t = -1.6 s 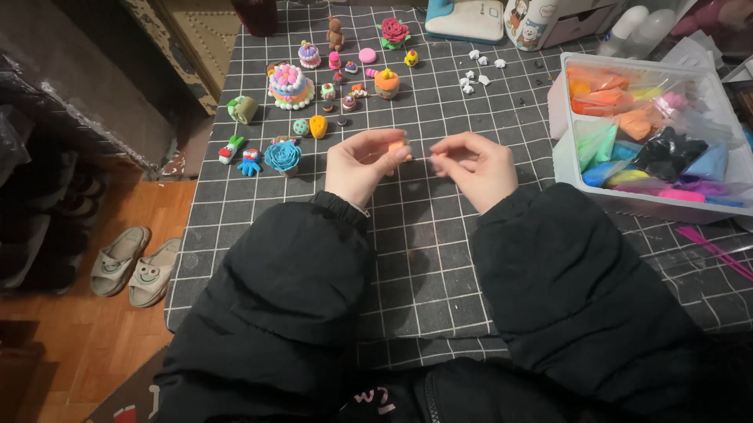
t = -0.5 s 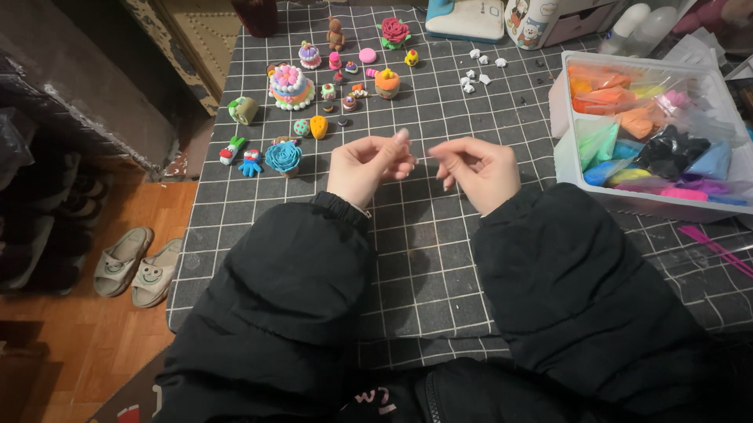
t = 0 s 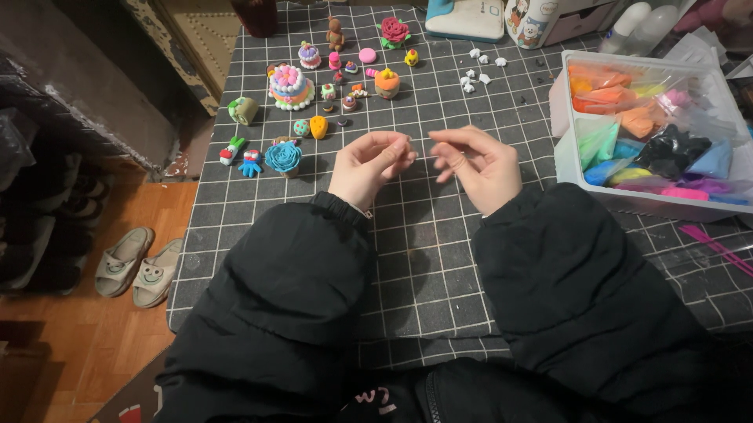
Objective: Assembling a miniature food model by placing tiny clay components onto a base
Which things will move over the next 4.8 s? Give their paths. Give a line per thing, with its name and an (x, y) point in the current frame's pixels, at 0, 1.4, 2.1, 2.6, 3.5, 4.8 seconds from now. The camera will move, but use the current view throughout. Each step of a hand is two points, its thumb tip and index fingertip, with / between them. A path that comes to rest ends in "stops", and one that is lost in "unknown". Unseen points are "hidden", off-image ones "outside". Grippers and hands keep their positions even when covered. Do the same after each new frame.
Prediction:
peach clay lump: hidden hidden hidden (419, 173) (412, 177) (395, 138)
left hand: (406, 138)/(407, 137) (425, 156)/(425, 152) (429, 154)/(432, 157) (426, 154)/(428, 159) (433, 155)/(435, 170) (391, 121)/(398, 123)
right hand: (438, 145)/(431, 138) (427, 156)/(425, 146) (417, 178)/(418, 140) (415, 177)/(417, 150) (420, 172)/(426, 164) (422, 150)/(420, 136)

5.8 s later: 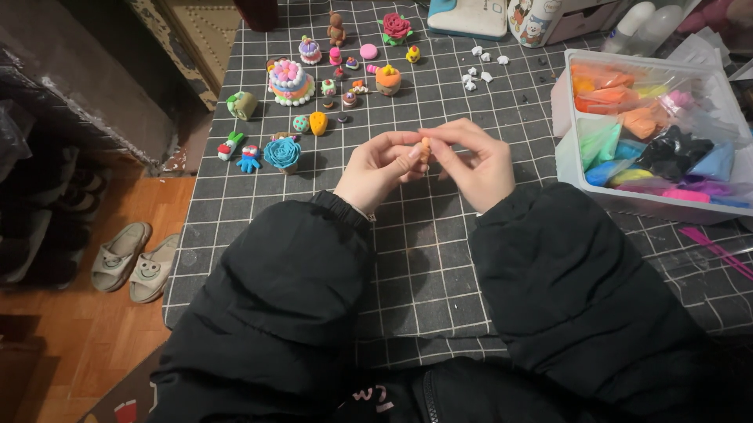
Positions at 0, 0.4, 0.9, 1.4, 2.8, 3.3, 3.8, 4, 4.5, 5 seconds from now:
peach clay lump: (424, 148) (426, 152) (421, 148) hidden (416, 161) (419, 161) (415, 165) (404, 156) (378, 133) (384, 140)
tiny peach clay bead: (387, 144) (387, 144) (387, 144) (387, 144) (387, 144) (387, 144) hidden hidden hidden (408, 143)
left hand: (420, 147)/(419, 138) (424, 149)/(419, 138) (418, 147)/(415, 134) (388, 121)/(388, 120) (419, 152)/(417, 148) (420, 152)/(418, 152) (419, 152)/(408, 143) (400, 128)/(392, 124) (375, 117)/(375, 114) (403, 135)/(393, 130)
right hand: (429, 142)/(422, 130) (420, 164)/(422, 133) (416, 163)/(420, 133) (397, 169)/(397, 162) (413, 167)/(413, 139) (414, 165)/(416, 153) (408, 169)/(415, 160) (408, 162)/(415, 133) (390, 147)/(392, 146) (411, 149)/(403, 138)

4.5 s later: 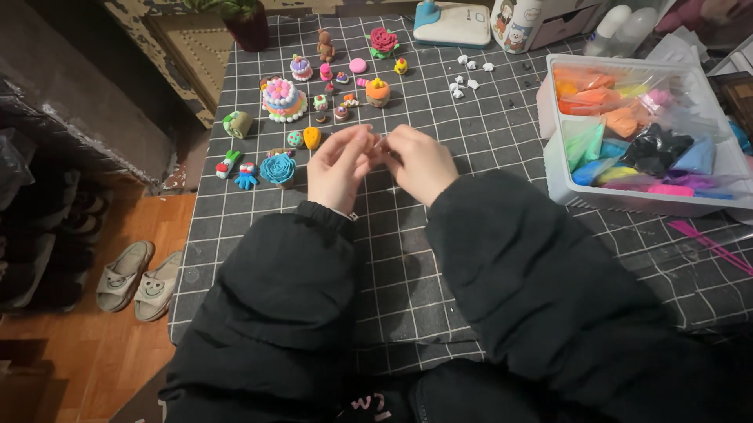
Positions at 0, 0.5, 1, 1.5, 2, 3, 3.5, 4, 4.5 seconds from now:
peach clay lump: (369, 143) (376, 150) (383, 149) (390, 148) (399, 147) (394, 165) (395, 172) (398, 176) (400, 178)
left hand: (366, 129)/(365, 126) (393, 144)/(384, 140) (398, 146)/(391, 143) (399, 145)/(395, 144) (396, 142)/(394, 143) (395, 145)/(393, 142) (398, 153)/(390, 142) (406, 156)/(399, 146) (407, 156)/(400, 150)
right hand: (382, 156)/(384, 156) (402, 158)/(394, 148) (400, 152)/(397, 140) (402, 147)/(400, 138) (401, 148)/(400, 138) (392, 173)/(389, 148) (387, 176)/(390, 155) (392, 171)/(395, 160) (394, 167)/(398, 167)

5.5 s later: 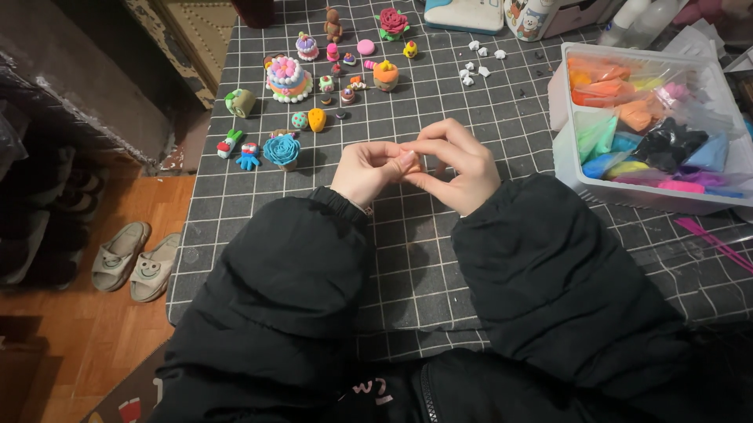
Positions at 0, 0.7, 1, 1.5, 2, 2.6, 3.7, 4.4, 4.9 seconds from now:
peach clay lump: (412, 168) (418, 161) (421, 158) (427, 148) hidden hidden hidden (400, 153) (397, 150)
peach clay ball: hidden hidden hidden hidden (460, 118) (450, 126) hidden (434, 147) (433, 136)
left hand: (418, 151)/(417, 156) (418, 144)/(414, 160) (420, 144)/(416, 160) (420, 141)/(413, 156) (411, 136)/(411, 130) (402, 137)/(412, 153) (383, 126)/(398, 155) (424, 158)/(412, 159) (389, 140)/(402, 130)
right hand: (402, 169)/(402, 148) (405, 164)/(409, 150) (409, 159)/(410, 157) (420, 149)/(421, 148) (454, 121)/(449, 99) (445, 126)/(433, 119) (438, 134)/(434, 141) (418, 153)/(424, 133) (443, 132)/(427, 118)

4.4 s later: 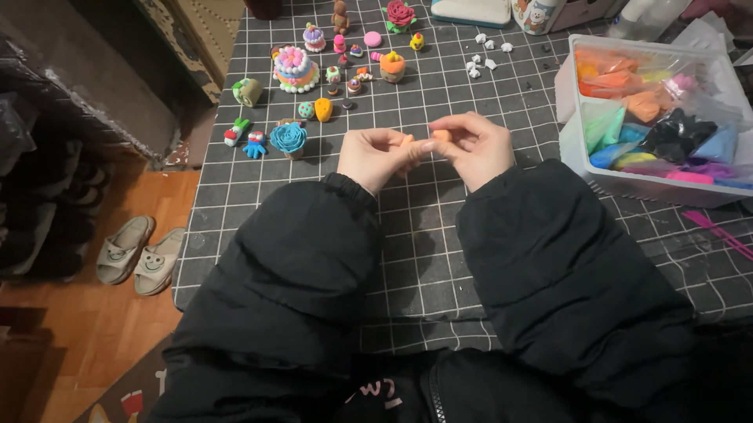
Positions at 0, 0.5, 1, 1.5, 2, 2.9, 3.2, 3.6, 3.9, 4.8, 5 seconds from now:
left hand: (430, 146)/(418, 148) (395, 130)/(409, 119) (401, 111)/(409, 140) (424, 130)/(409, 136) (391, 134)/(407, 123) (419, 136)/(408, 128) (401, 116)/(409, 137) (414, 134)/(405, 129) (394, 127)/(410, 127) (419, 142)/(409, 127) (411, 137)/(412, 137)
right hand: (425, 141)/(431, 121) (450, 120)/(434, 106) (433, 128)/(433, 140) (427, 138)/(444, 130) (446, 123)/(430, 123) (428, 143)/(423, 129) (437, 130)/(430, 131) (430, 144)/(430, 130) (443, 126)/(430, 128) (429, 135)/(428, 120) (424, 140)/(430, 139)

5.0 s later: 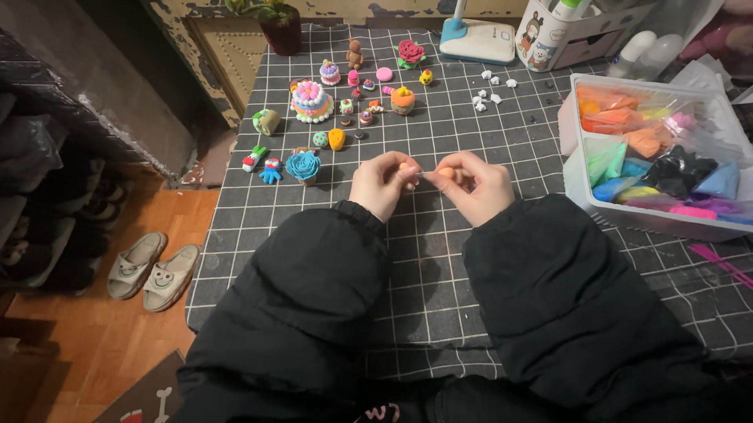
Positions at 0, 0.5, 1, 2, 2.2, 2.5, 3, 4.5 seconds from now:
left hand: (419, 169)/(420, 169) (359, 118)/(373, 99) (271, 121)/(251, 124) (279, 138)/(256, 114) (260, 121)/(234, 96) (345, 104)/(372, 105) (431, 165)/(437, 176) (419, 163)/(426, 165)
right hand: (431, 173)/(437, 172) (432, 170)/(430, 168) (427, 178)/(426, 176) (426, 183)/(424, 179) (431, 174)/(424, 166) (439, 162)/(441, 157) (438, 165)/(433, 162) (520, 128)/(508, 124)

